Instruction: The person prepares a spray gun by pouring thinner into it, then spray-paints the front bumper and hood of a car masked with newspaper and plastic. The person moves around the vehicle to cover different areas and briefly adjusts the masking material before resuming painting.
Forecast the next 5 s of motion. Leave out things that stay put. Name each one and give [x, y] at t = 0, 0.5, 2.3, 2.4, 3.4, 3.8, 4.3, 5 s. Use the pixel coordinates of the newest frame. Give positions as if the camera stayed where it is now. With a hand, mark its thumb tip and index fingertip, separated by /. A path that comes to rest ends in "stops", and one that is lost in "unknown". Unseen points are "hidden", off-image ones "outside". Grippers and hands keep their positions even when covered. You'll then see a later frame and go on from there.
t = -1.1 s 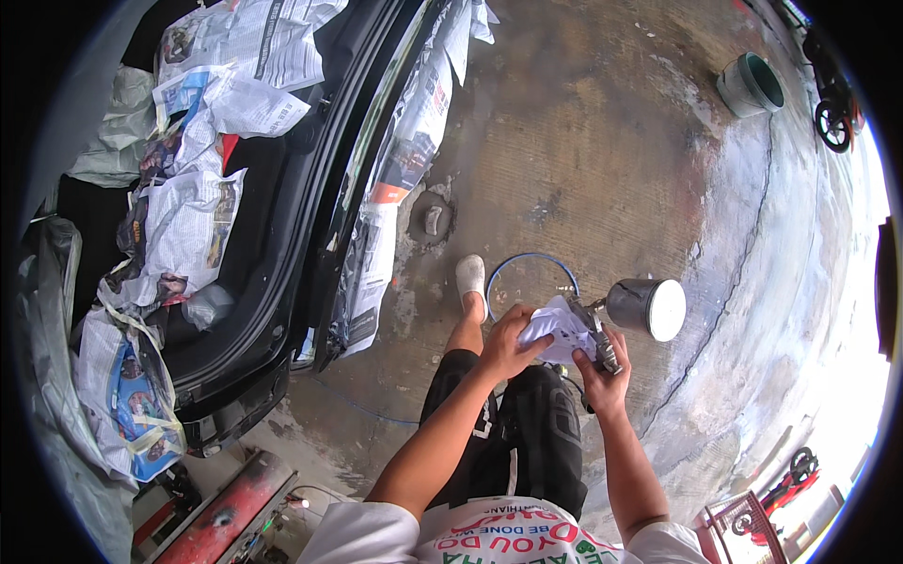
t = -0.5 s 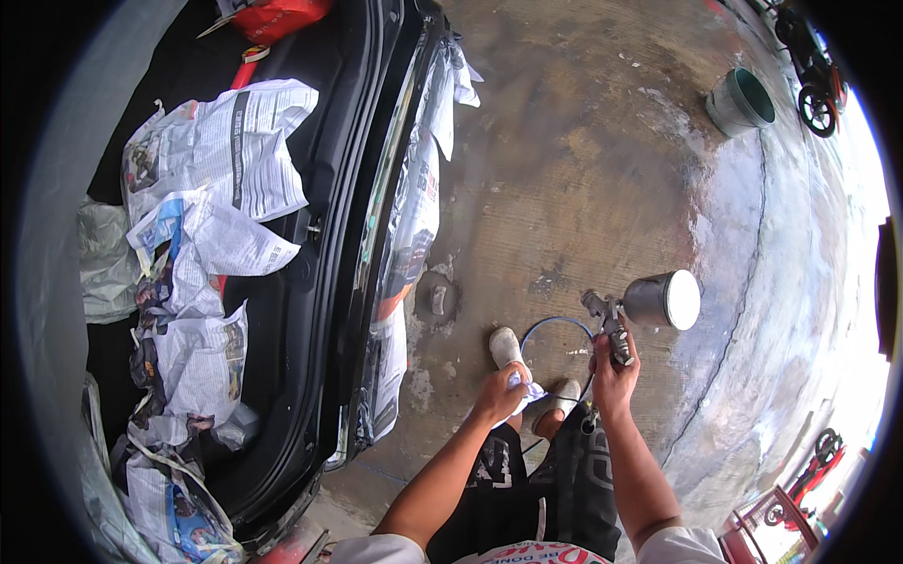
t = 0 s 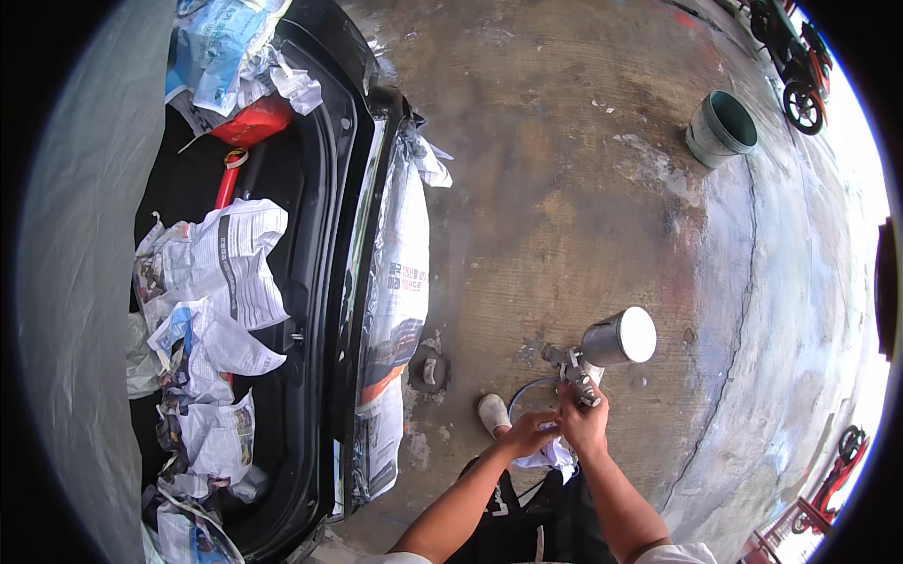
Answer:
metal spray gun with paint cup: [584, 362] [637, 277] [577, 111] [574, 112] [549, 134] [548, 135] [542, 138] [537, 141]
crumpled white wiping paper: [547, 455] [613, 305] [568, 186] [567, 188] [556, 209] [555, 209] [548, 210] [544, 215]
blue air hose: [528, 385] [594, 403] [579, 201] [578, 203] [571, 220] [571, 219] [562, 223] [557, 225]
left hand: [565, 432]/[567, 420] [633, 303]/[628, 283] [572, 158]/[577, 160] [573, 160]/[578, 161] [554, 180]/[560, 179] [552, 180]/[559, 180] [548, 185]/[555, 184] [545, 187]/[551, 186]
right hand: [567, 386]/[570, 386] [624, 313]/[624, 296] [567, 108]/[565, 123] [566, 111]/[564, 126] [536, 136]/[543, 150] [535, 138]/[542, 153] [529, 143]/[534, 150] [523, 147]/[532, 152]

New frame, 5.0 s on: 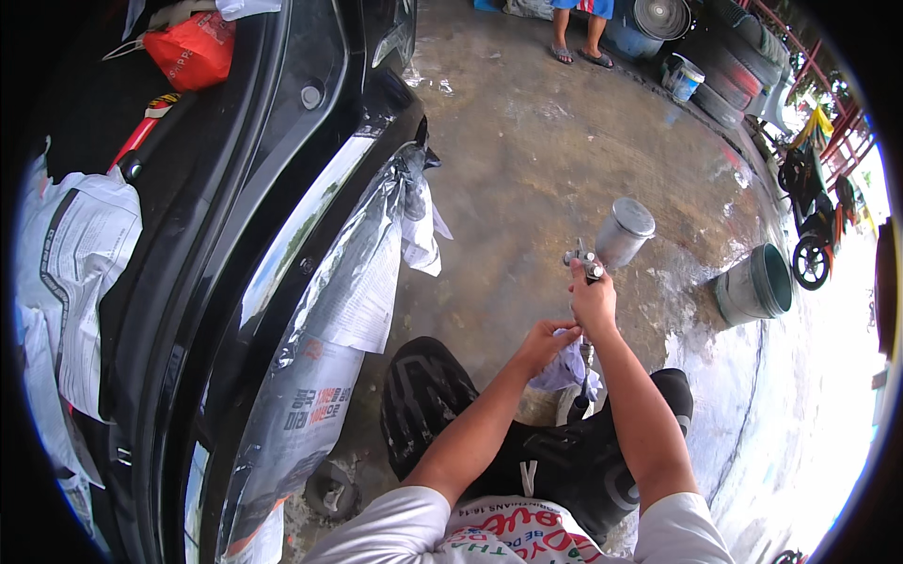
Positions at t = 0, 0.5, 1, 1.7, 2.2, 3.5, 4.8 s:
metal spray gun with paint cup: [595, 259] [564, 199] hidden hidden hidden outside [511, 59]
crumpled white wiping paper: [563, 369] [536, 359] [519, 396] [515, 409] [512, 406] [519, 431] [521, 359]
blue air hose: [583, 395] [564, 400] [546, 354] [501, 321] [500, 322] [541, 360] [534, 432]
left hand: [580, 331]/[586, 330] [550, 321]/[557, 313] [553, 374]/[563, 366] [529, 370]/[540, 380] [526, 365]/[536, 376] [550, 403]/[553, 408] [513, 309]/[527, 287]
right hand: [575, 262]/[580, 273] [536, 216]/[537, 227] unknown

